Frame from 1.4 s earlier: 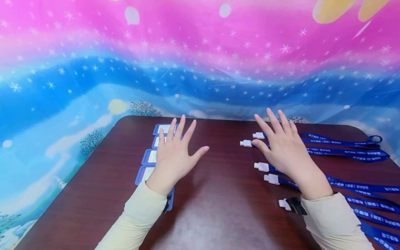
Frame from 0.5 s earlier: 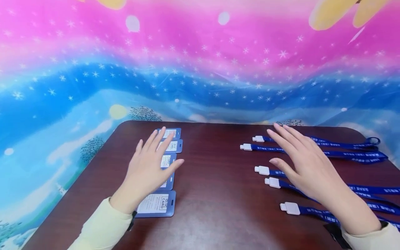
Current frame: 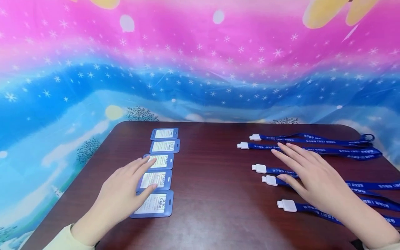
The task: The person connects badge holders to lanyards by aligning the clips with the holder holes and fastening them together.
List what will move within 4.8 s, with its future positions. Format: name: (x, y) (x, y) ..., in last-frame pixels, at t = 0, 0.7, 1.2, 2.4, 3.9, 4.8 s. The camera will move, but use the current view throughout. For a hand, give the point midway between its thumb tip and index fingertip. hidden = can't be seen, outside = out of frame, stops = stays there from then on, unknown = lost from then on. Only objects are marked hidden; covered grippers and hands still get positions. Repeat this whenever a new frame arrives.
blue lanyard with white clip: (331, 217) (331, 217) (362, 227) (360, 226) (352, 229) (308, 217)
left hand: (157, 173) (153, 200) (159, 204) (158, 207) (158, 208) (159, 211)
right hand: (277, 166) (288, 199) (292, 210) (285, 210) (244, 209) (203, 202)

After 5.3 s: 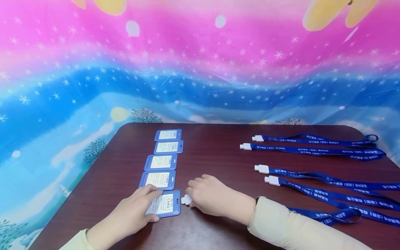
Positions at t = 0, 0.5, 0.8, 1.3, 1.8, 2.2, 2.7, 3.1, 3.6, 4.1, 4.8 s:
blue lanyard with white clip: (297, 212) (293, 211) (290, 211) (288, 211) (288, 211) (275, 211) (265, 211) stops
left hand: (163, 208) (163, 209) (164, 208) (164, 208) (164, 211) (164, 211) (163, 208) (164, 206) (166, 203) (165, 190) (162, 183)
right hand: (193, 201) (190, 201) (189, 201) (187, 202) (191, 207) (213, 203) (245, 188) (264, 182) (274, 182) stops

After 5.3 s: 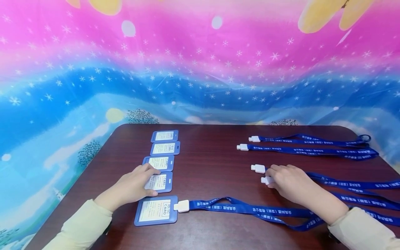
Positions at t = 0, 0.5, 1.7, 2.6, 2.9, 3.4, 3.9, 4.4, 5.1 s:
blue lanyard with white clip: (346, 199) (343, 199) (300, 186) (287, 185) (276, 183) (268, 181) (267, 181) stops
right hand: (269, 182) (260, 180) (214, 176) (194, 180) (187, 177) (180, 178) stops

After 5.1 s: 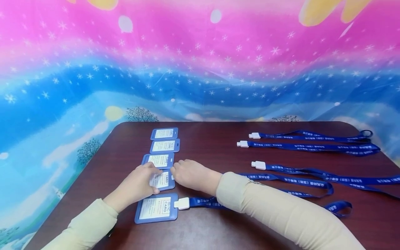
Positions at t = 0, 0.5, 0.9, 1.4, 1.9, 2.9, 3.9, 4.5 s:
blue lanyard with white clip: (266, 178) (268, 177) (272, 177) (257, 184) stops
blue lanyard with white clip: (335, 178) (335, 178) (335, 178) (335, 178) (335, 178) (335, 178) (347, 179) (347, 179)
left hand: (162, 184) (162, 184) (163, 183) (165, 181) (166, 181) (161, 180) (161, 179) (160, 168)
right hand: (178, 175) (180, 180) (188, 180) (211, 175) (231, 171) (258, 166) (263, 167) (261, 165)

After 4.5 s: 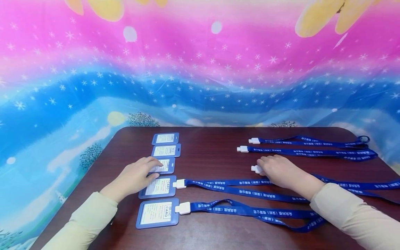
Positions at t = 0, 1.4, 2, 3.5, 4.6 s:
blue lanyard with white clip: (344, 184) (342, 184) (330, 182) (277, 171) (255, 168)
left hand: (161, 173) (170, 167) stops
right hand: (261, 170) (262, 172) (250, 169) (204, 163) (184, 163)

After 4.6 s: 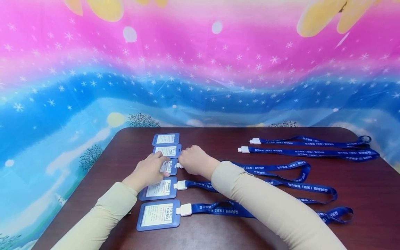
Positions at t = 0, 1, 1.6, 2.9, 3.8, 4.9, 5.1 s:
left hand: (171, 167) (171, 168) (170, 167) (171, 169) (169, 164) (165, 156) (166, 151)
right hand: (184, 164) (183, 164) (182, 163) (183, 167) (224, 153) (248, 152) (248, 152)

